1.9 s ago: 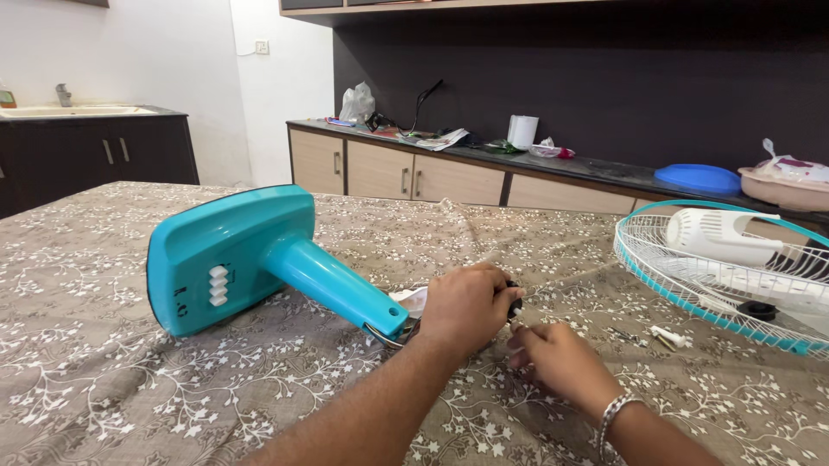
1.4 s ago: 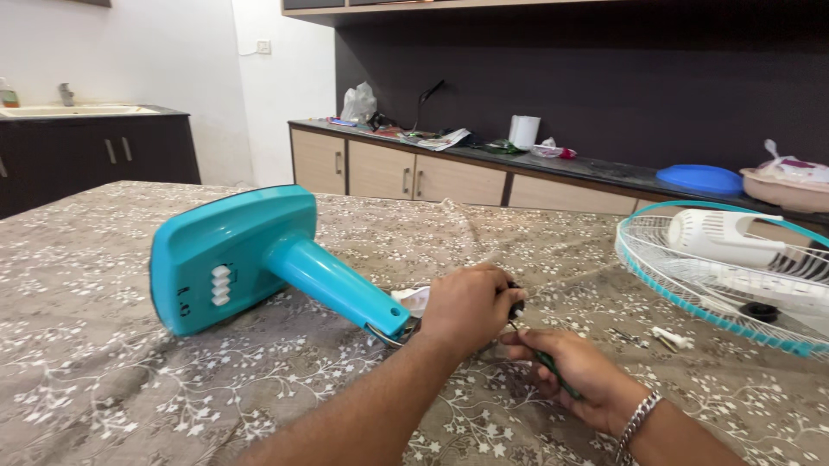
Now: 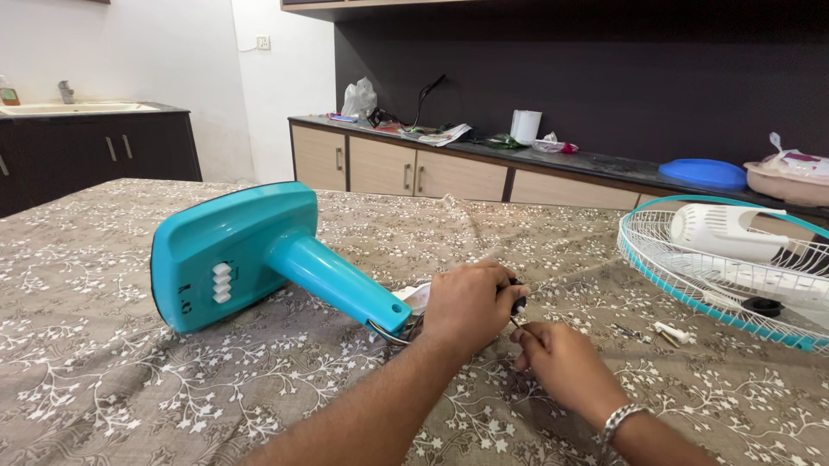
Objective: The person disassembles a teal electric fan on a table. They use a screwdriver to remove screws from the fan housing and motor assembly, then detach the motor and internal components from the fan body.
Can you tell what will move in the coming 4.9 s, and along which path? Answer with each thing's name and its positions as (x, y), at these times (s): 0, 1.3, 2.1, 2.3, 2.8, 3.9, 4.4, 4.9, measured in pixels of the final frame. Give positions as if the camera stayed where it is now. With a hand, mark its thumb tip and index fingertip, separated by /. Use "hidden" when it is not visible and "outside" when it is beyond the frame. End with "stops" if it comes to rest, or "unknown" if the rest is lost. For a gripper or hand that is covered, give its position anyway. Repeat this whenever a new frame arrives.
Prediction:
green-handled screwdriver: (526, 333) (523, 329) (560, 339) (559, 344) (571, 353) (583, 299) (578, 305) (575, 308)
black gearbox cover: (518, 300) (518, 295) (529, 317) (529, 317) (539, 301) (546, 274) (544, 274) (540, 290)
left hand: (524, 291)/(508, 293) (524, 294)/(508, 295) (529, 303)/(513, 305) (529, 301)/(512, 303) (528, 281)/(513, 292) (532, 263)/(522, 268) (530, 261)/(522, 269) (537, 274)/(525, 280)
right hand: (523, 337)/(517, 349) (523, 334)/(521, 341) (545, 330)/(535, 340) (539, 332)/(530, 336) (549, 315)/(531, 322) (540, 302)/(554, 294) (546, 304)/(549, 296) (548, 310)/(554, 324)

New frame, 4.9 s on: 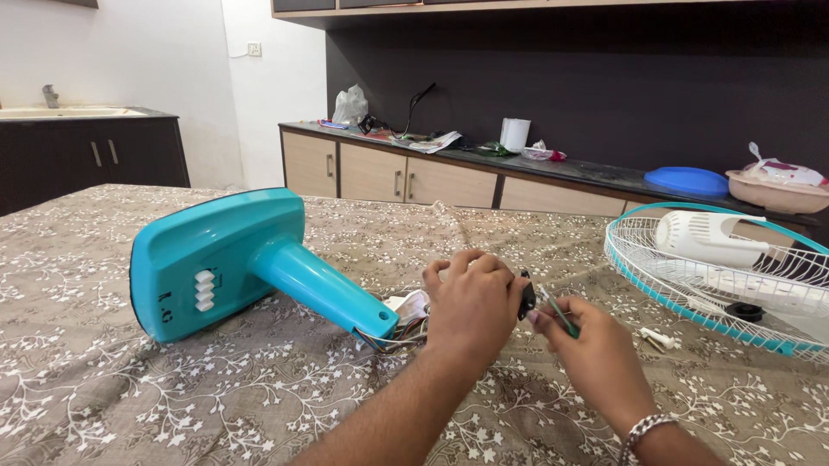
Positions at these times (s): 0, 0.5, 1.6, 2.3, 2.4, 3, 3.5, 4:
green-handled screwdriver: (561, 315) (597, 350) (631, 301) (615, 297) (604, 307) (548, 337) (531, 333) (555, 346)
fan motor assembly: (474, 313) (472, 316) (480, 318) (480, 333) (481, 333) (475, 338) stops
black gearbox cover: (526, 296) (544, 299) (600, 318) stops
white plastic gear shaft: hidden hidden (507, 326) (512, 337) (513, 336) (512, 342) (508, 332) (517, 338)
left hand: (522, 281)/(511, 287) (534, 284)/(522, 292) (501, 344)/(495, 301) (505, 327)/(497, 290) (507, 325)/(497, 289) (500, 326)/(490, 302) (505, 320)/(482, 296) (502, 312)/(481, 289)
right hand: (534, 317)/(541, 330) (574, 306)/(563, 323) (615, 308)/(627, 302) (598, 303)/(605, 308) (581, 310)/(586, 321) (513, 349)/(531, 355) (513, 346)/(519, 341) (527, 353)/(536, 356)

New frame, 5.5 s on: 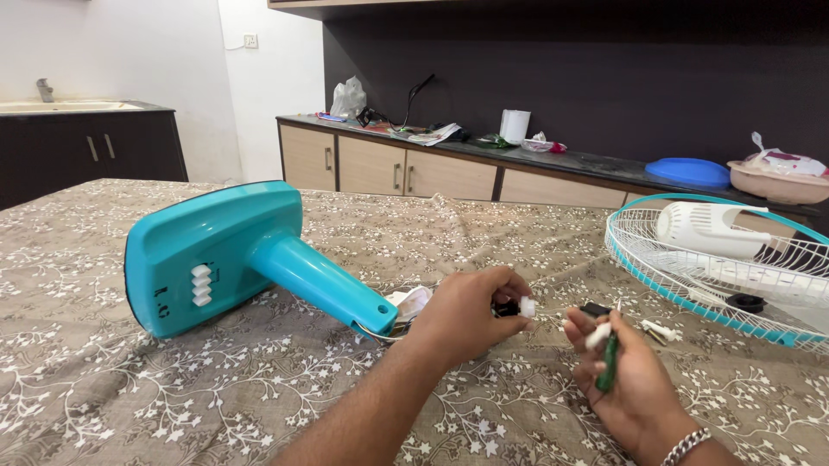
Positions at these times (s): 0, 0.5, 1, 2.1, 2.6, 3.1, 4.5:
green-handled screwdriver: (609, 357) (589, 373) (663, 275) (640, 268) (647, 272) (635, 283) (622, 293)
white plastic gear shaft: (598, 337) (571, 368) hidden (630, 310) (620, 312) stops
small white plastic gear: (527, 307) (566, 331) hidden hidden (632, 308) (632, 308) hidden
left hand: (529, 327)/(523, 295) (567, 350)/(565, 316) (505, 338)/(490, 286) stops
right hand: (620, 315)/(589, 325) (581, 310)/(559, 334) (630, 287)/(636, 297) (606, 285)/(620, 288) (622, 295)/(631, 290) (627, 297)/(621, 294) (614, 306)/(619, 303)

